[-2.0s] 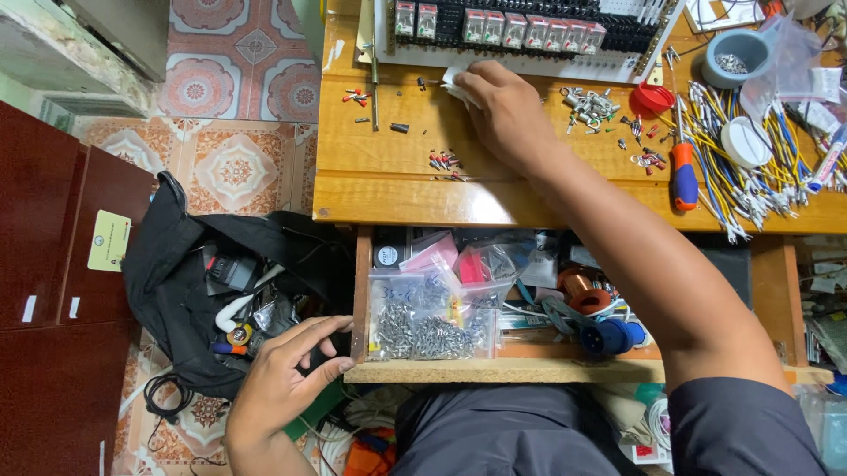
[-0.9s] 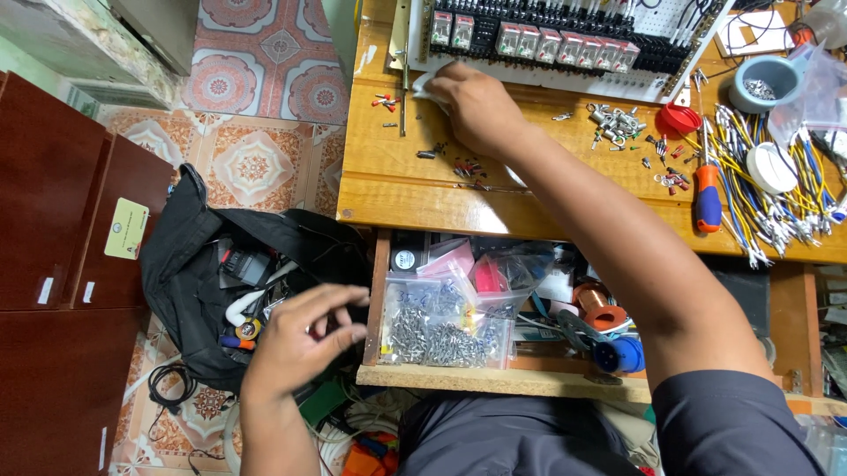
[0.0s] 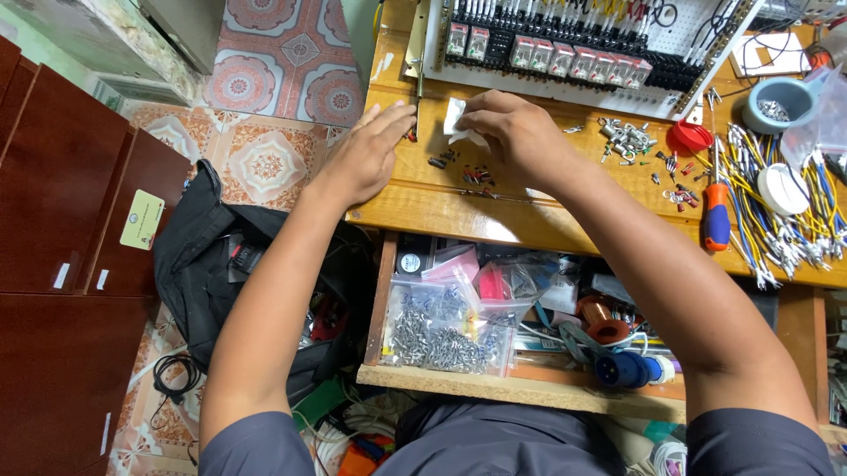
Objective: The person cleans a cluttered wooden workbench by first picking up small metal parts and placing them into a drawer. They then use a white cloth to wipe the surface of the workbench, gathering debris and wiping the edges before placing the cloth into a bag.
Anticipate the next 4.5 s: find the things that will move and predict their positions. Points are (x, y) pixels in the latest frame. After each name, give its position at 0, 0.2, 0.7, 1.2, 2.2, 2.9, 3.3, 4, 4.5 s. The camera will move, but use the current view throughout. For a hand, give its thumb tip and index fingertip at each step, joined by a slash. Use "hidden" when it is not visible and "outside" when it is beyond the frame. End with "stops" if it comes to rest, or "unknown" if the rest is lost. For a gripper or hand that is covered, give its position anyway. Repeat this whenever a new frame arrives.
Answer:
crumpled white tissue: (458, 122) (476, 121) (457, 106) (543, 148) (667, 215) (587, 192) (525, 186) (524, 164) (559, 178)
left hand: (385, 146)/(412, 122) (382, 160)/(412, 140) (397, 190)/(425, 161) (404, 169)/(416, 147) (413, 167)/(411, 138) (409, 166)/(406, 138) (412, 164)/(408, 137) (409, 166)/(406, 142) (406, 165)/(404, 143)
right hand: (472, 132)/(464, 131) (491, 133)/(479, 130) (466, 128)/(454, 119) (552, 173)/(549, 158) (660, 236)/(667, 222) (584, 215)/(591, 192) (524, 211)/(531, 197) (522, 191)/(527, 174) (553, 203)/(561, 194)

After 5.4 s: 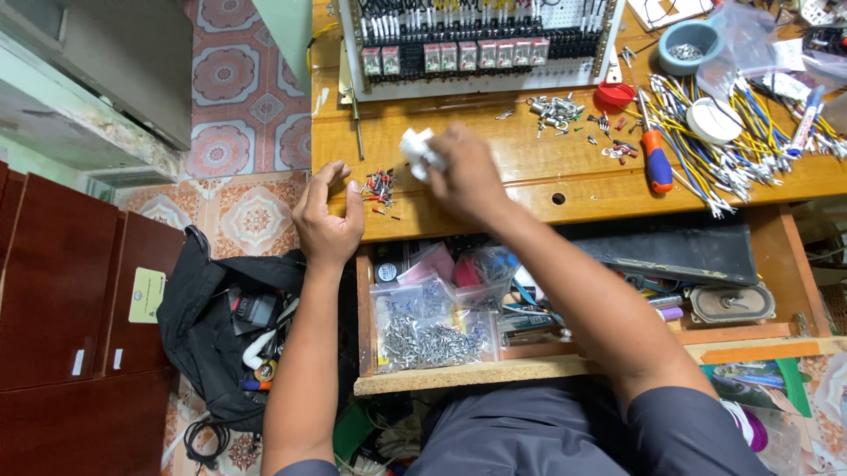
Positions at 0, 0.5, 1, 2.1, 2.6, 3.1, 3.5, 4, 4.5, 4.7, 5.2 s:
crumpled white tissue: (420, 152) (396, 167) (489, 176) (510, 178) (510, 178) (510, 178) (510, 178) (315, 41) (315, 58) (305, 66) (372, 167)
right hand: (429, 169)/(429, 157) (404, 174)/(404, 173) (494, 207)/(492, 173) (802, 301)/(818, 286) (790, 287)/(811, 272) (783, 286)/(803, 271) (766, 283)/(786, 266) (762, 281)/(786, 268) (767, 294)/(787, 280) (746, 287)/(761, 269) (392, 183)/(371, 114)

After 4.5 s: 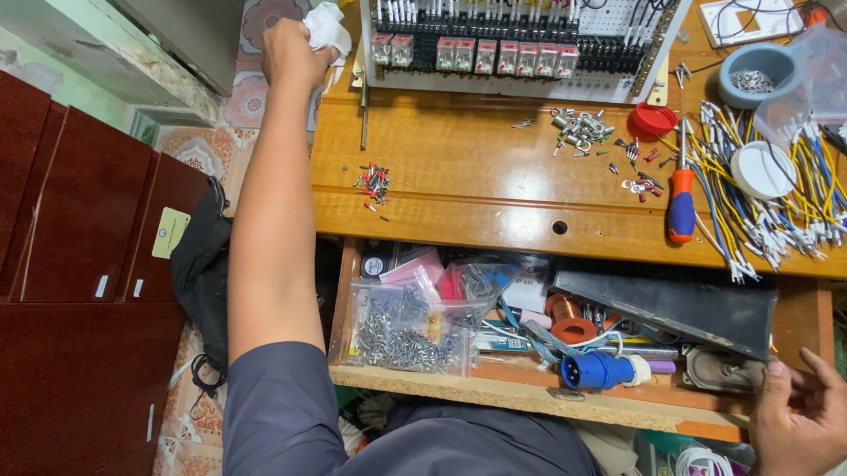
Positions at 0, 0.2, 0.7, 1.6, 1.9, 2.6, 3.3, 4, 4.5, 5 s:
crumpled white tissue: (327, 29) (303, 41) (350, 162) (351, 161) (361, 177) (359, 183) (355, 182) (395, 161) (407, 151) (391, 156)
left hand: (335, 51)/(309, 60) (318, 57)/(300, 58) (332, 165)/(348, 126) (320, 167)/(333, 148) (324, 189)/(342, 162) (350, 178)/(359, 157) (334, 208)/(328, 168) (314, 226)/(308, 197) (395, 192)/(392, 162) (383, 166)/(378, 148)
right hand: (779, 362)/(806, 353) (751, 353)/(774, 338) (372, 180)/(350, 108) (394, 170)/(362, 134) (395, 203)/(373, 166) (369, 207)/(368, 160) (367, 194)/(360, 169) (392, 169)/(382, 159) (401, 154)/(412, 133) (390, 152)/(403, 137)

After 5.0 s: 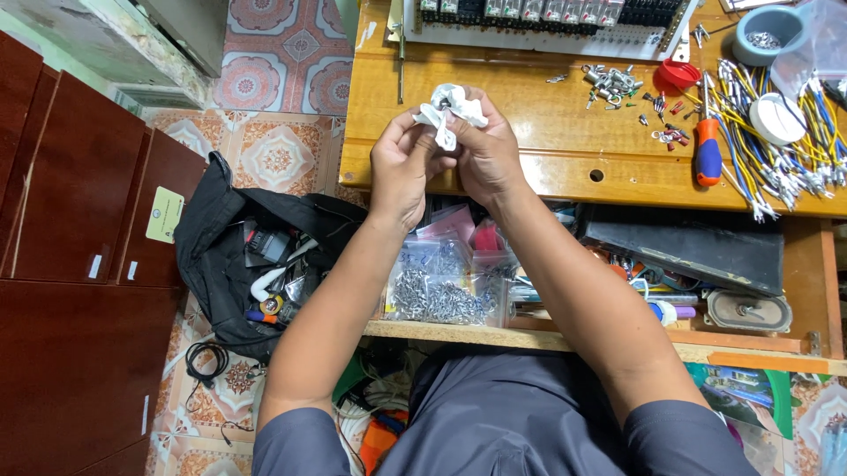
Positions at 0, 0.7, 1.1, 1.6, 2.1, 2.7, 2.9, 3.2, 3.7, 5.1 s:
crumpled white tissue: (447, 114) (442, 117) (449, 89) (373, 148) (386, 199) (400, 201) (403, 195) (406, 193) (417, 199) (388, 207)
left hand: (436, 125)/(427, 110) (426, 116)/(423, 109) (429, 111)/(427, 86) (361, 145)/(364, 131) (380, 215)/(384, 188) (406, 221)/(396, 182) (411, 215)/(399, 178) (412, 212)/(399, 174) (424, 219)/(417, 177) (399, 227)/(388, 189)
right hand: (444, 111)/(456, 97) (426, 143)/(444, 109) (434, 106)/(453, 85) (408, 141)/(400, 108) (435, 158)/(418, 140) (427, 146)/(423, 146) (428, 149)/(426, 145) (426, 139)/(423, 137) (417, 166)/(400, 168) (420, 157)/(413, 150)

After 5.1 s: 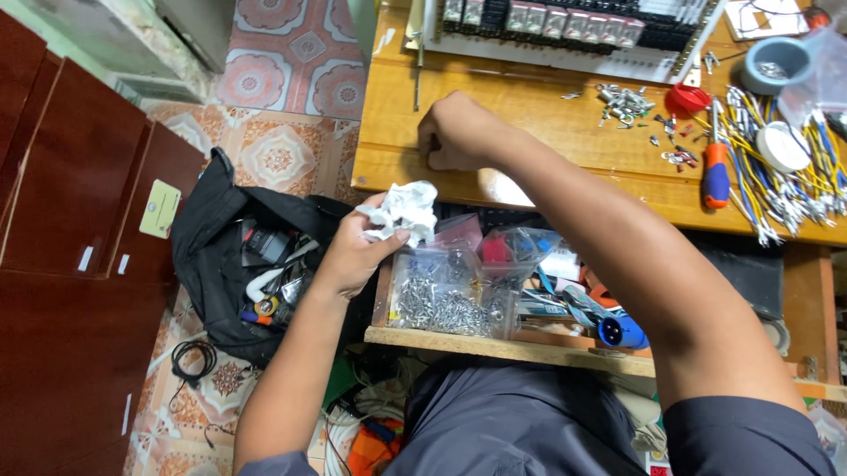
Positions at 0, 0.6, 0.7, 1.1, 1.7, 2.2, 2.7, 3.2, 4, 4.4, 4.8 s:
crumpled white tissue: (402, 213) (405, 205) (383, 203) (303, 183) (343, 170) (345, 169) (338, 173) (338, 173) (325, 177) (300, 171) (370, 171)
left hand: (413, 234)/(402, 195) (413, 227)/(404, 192) (396, 227)/(385, 187) (322, 199)/(301, 168) (368, 188)/(361, 157) (362, 189)/(360, 153) (357, 189)/(357, 154) (357, 190)/(358, 157) (344, 188)/(331, 155) (318, 190)/(296, 153) (366, 189)/(385, 149)
right hand: (435, 165)/(428, 158) (407, 150)/(392, 147) (428, 130)/(418, 116) (461, 189)/(467, 152) (382, 153)/(369, 145) (377, 118)/(362, 106) (405, 152)/(404, 153) (389, 156)/(386, 150) (323, 151)/(320, 139) (341, 201)/(331, 132) (380, 189)/(371, 160)

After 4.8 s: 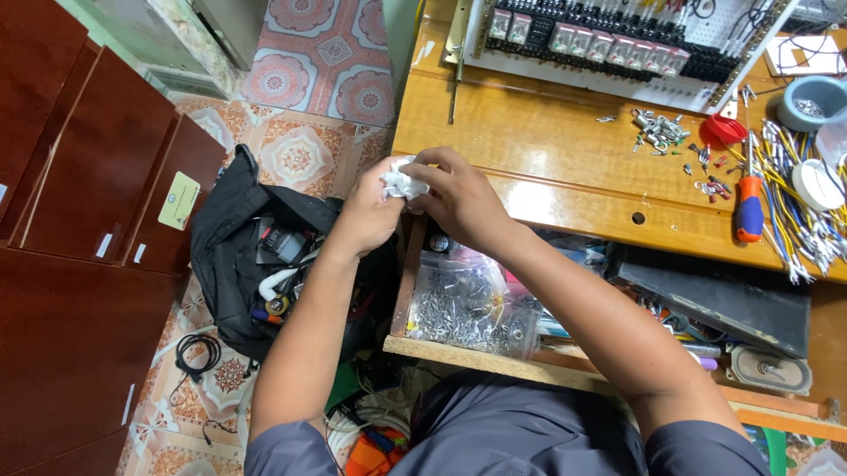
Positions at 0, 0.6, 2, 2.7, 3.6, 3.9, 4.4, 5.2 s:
crumpled white tissue: (404, 181) (435, 174) (442, 192) (527, 192) (417, 138) (418, 135) (461, 166) (405, 22)
left hand: (398, 199)/(420, 160) (438, 199)/(417, 129) (419, 228)/(405, 186) (518, 188)/(517, 176) (323, 260)/(319, 234) (281, 275)/(277, 251) (268, 268)/(264, 251) (404, 36)/(394, 3)
right hand: (412, 199)/(407, 171) (440, 182)/(433, 160) (432, 194)/(433, 183) (524, 210)/(528, 173) (430, 153)/(431, 140) (425, 149)/(422, 129) (461, 184)/(467, 162) (492, 169)/(488, 138)

